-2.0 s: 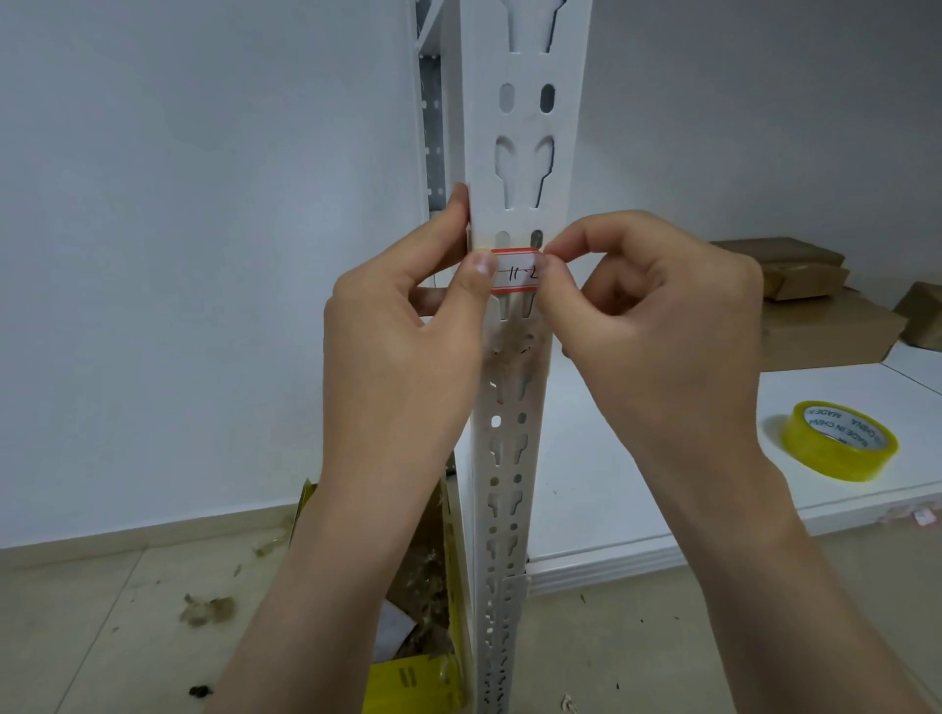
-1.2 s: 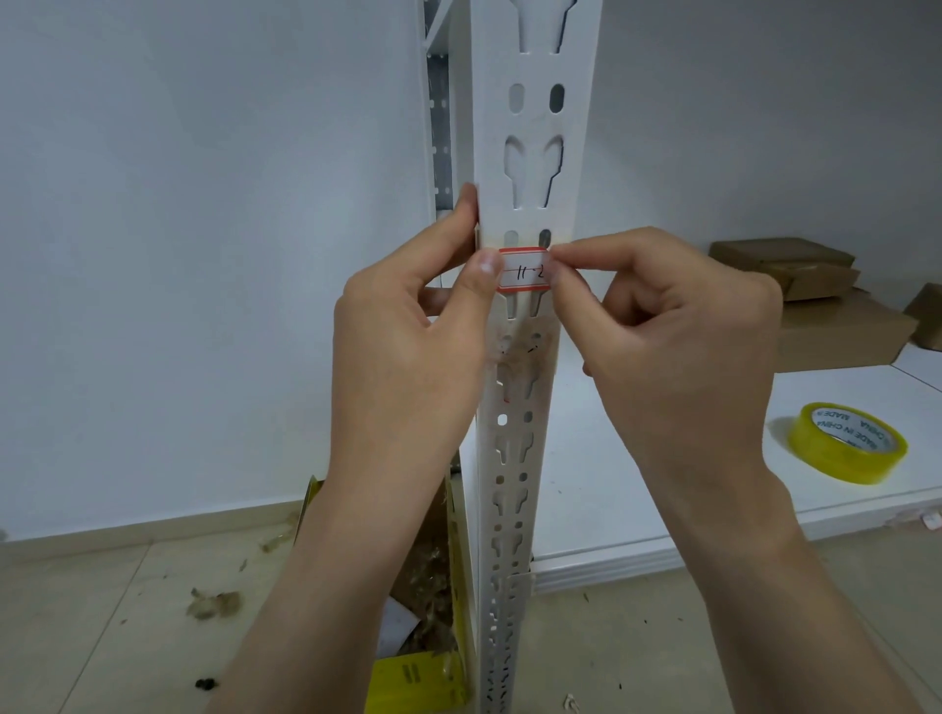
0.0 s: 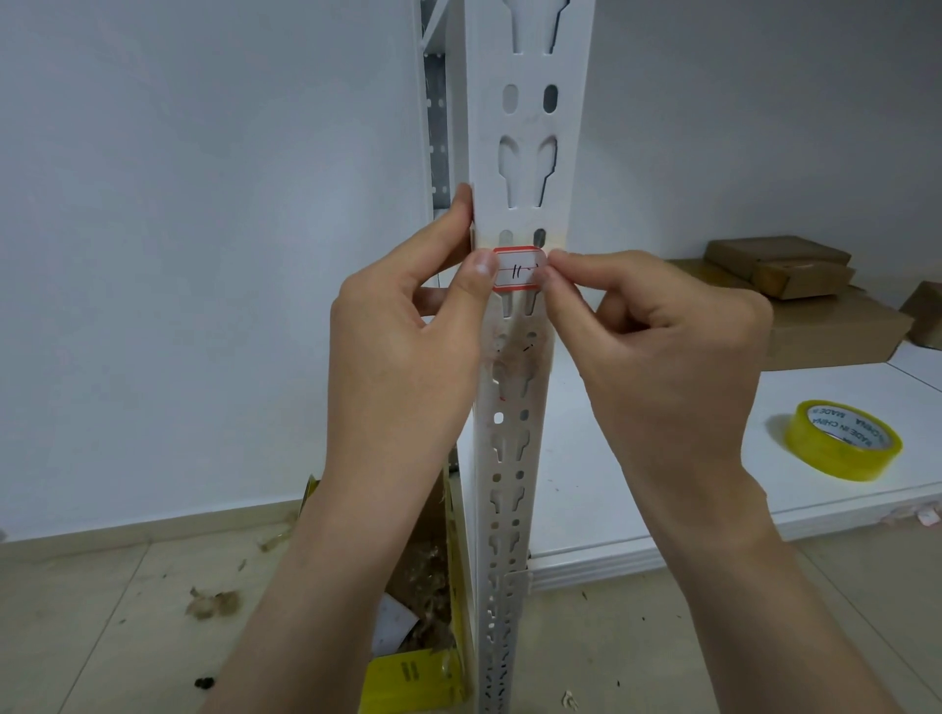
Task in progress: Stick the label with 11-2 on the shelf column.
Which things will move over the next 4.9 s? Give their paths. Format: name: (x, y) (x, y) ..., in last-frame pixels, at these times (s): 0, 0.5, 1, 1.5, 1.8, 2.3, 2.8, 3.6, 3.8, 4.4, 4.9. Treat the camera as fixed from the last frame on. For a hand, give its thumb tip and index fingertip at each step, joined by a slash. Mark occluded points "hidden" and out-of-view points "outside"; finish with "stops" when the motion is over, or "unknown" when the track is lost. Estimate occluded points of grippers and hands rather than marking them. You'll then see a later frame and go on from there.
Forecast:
right hand: (555, 261)/(559, 255) (544, 255)/(549, 265) (571, 265)/(564, 261) (551, 270)/(556, 277) (545, 260)/(550, 279) (537, 264)/(546, 282) (534, 268)/(541, 289) (610, 248)/(599, 253) (558, 271)/(567, 267) (540, 274)/(548, 297) (531, 277)/(543, 306)

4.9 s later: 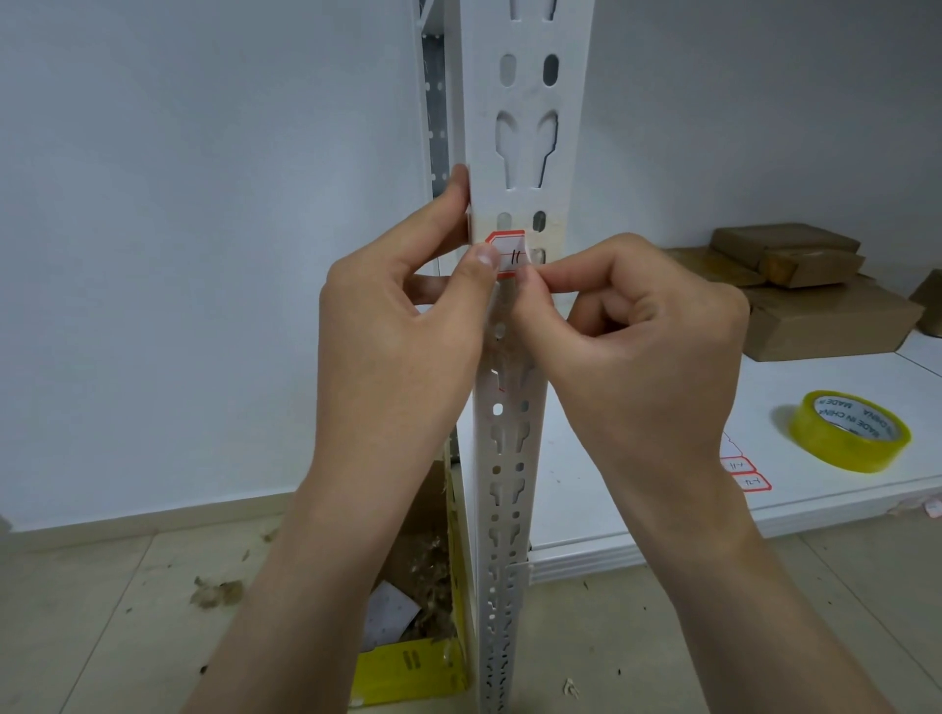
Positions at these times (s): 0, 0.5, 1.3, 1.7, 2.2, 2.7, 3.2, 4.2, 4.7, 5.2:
red-bordered label marked 11-2: (509, 252) (507, 252) (505, 252) (504, 253) (505, 253) (503, 254) (499, 255) (496, 267) (496, 276) (557, 262)
left hand: (485, 241)/(465, 157) (490, 237)/(467, 151) (490, 235)/(466, 153) (488, 237)/(465, 155) (488, 236)/(465, 159) (486, 240)/(467, 155) (440, 270)/(469, 162) (448, 256)/(465, 161) (431, 261)/(467, 163) (474, 214)/(464, 165)
right hand: (529, 261)/(542, 292) (527, 262)/(540, 296) (523, 268)/(540, 304) (519, 269)/(539, 309) (520, 273)/(542, 311) (518, 277)/(540, 315) (518, 283)/(540, 317) (506, 298)/(524, 321) (509, 304)/(527, 331) (583, 269)/(614, 305)

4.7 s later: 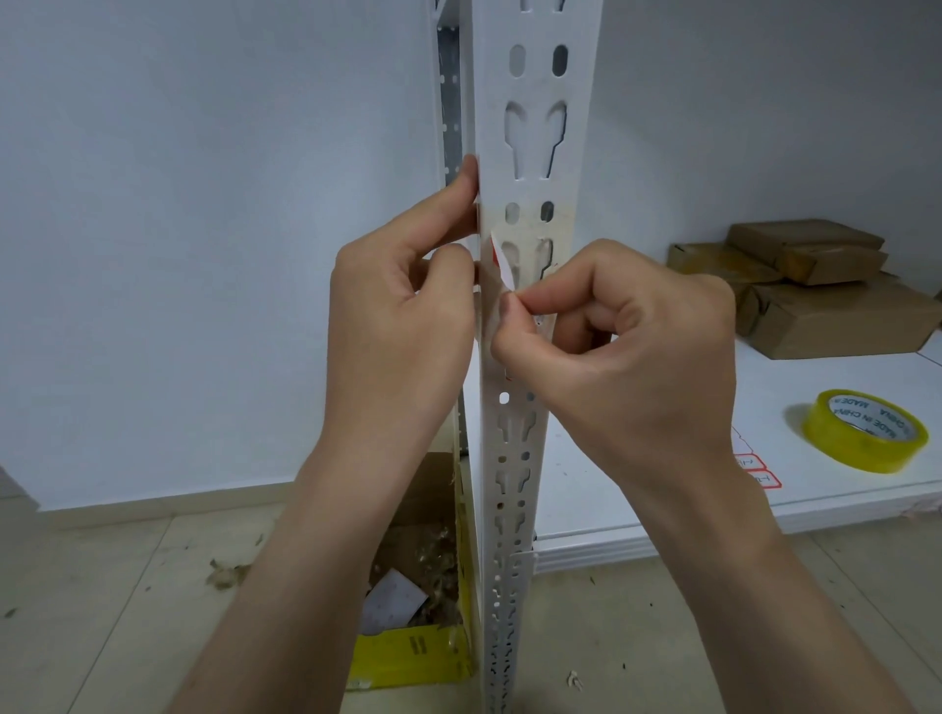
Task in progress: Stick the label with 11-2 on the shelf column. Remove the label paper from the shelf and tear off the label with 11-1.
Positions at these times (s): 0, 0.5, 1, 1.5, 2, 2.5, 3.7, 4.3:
red-bordered label marked 11-2: (503, 265) (564, 252) (599, 250) (566, 267) (550, 242) hidden (625, 144) hidden
left hand: (440, 249)/(477, 153) (483, 203)/(474, 155) (545, 213)/(490, 178) (510, 245)/(461, 134) (542, 250)/(516, 249) (440, 47)/(468, 82) (665, 335)/(703, 293) (663, 455)/(685, 447)
right hand: (516, 293)/(533, 319) (589, 259)/(619, 294) (623, 251)/(646, 287) (590, 263)/(598, 299) (625, 224)/(582, 235) (615, 221)/(578, 225) (739, 353)/(714, 361) (755, 492)/(725, 440)

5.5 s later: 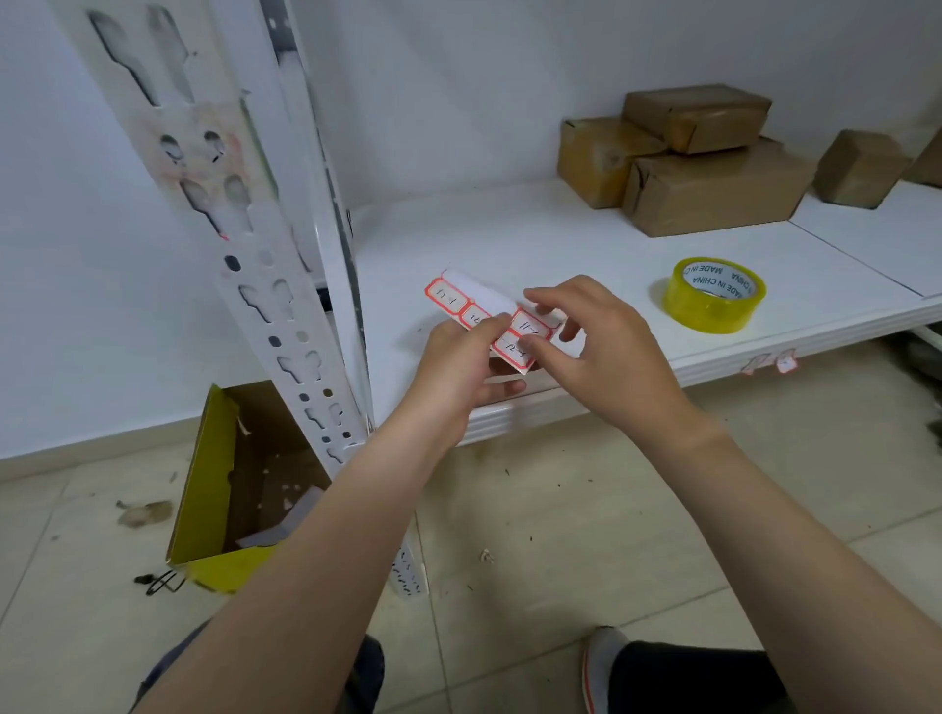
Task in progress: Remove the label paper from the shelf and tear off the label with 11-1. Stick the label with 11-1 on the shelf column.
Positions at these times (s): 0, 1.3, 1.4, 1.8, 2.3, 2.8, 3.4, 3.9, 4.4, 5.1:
white label sheet with red-bordered stickers: (487, 311) (491, 305) (495, 304) (510, 298) (502, 326) (515, 333) (520, 318) (360, 219) stops
red-bordered label marked 11-1: (530, 327) (534, 333) (536, 333) (538, 337) (530, 349) (547, 332) (597, 274) (542, 247) (391, 90) (134, 32)
left hand: (505, 322)/(518, 324) (513, 300)/(518, 313) (517, 299)/(523, 313) (520, 302)/(525, 316) (509, 304)/(518, 315) (517, 321)/(519, 329) (503, 308)/(506, 331) (492, 268)/(509, 271) (290, 87)/(300, 68) (70, 3)/(74, 13)
right hand: (525, 335)/(526, 295) (537, 319)/(537, 316) (539, 316)/(539, 316) (538, 323)/(549, 328) (528, 339)/(542, 337) (549, 325)/(559, 326) (607, 277)/(611, 275) (545, 251)/(545, 229) (406, 108)/(390, 9) (188, 67)/outside

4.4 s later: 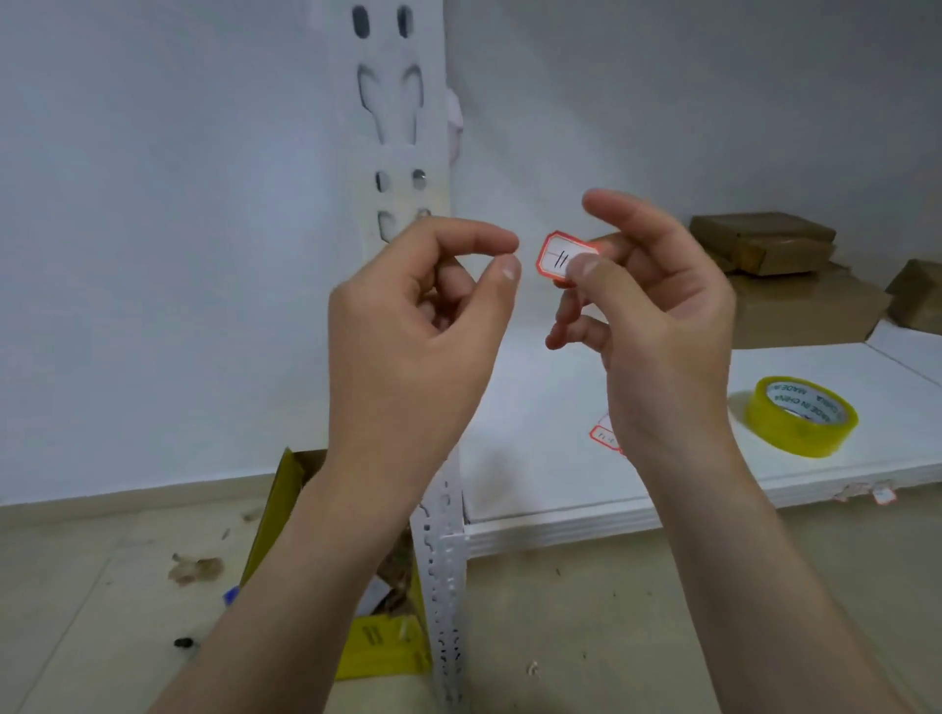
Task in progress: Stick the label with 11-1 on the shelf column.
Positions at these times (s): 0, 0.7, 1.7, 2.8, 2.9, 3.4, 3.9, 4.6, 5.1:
red-bordered label marked 11-1: (567, 259) (419, 233) (406, 211) (402, 208) (404, 209) stops
left hand: (507, 264)/(519, 253) (390, 218)/(395, 227) (348, 197)/(365, 204) (381, 184)/(370, 198) (380, 185)/(372, 198) (380, 180)/(354, 245) (375, 171)/(369, 152) (366, 201)/(368, 165) (389, 214)/(364, 158)
right hand: (574, 270)/(580, 209) (440, 250)/(460, 184) (452, 220)/(445, 239) (428, 204)/(430, 225) (428, 202)/(430, 227) (423, 191)/(448, 248) (412, 171)/(417, 166) (446, 202)/(430, 182) (406, 215)/(418, 163)

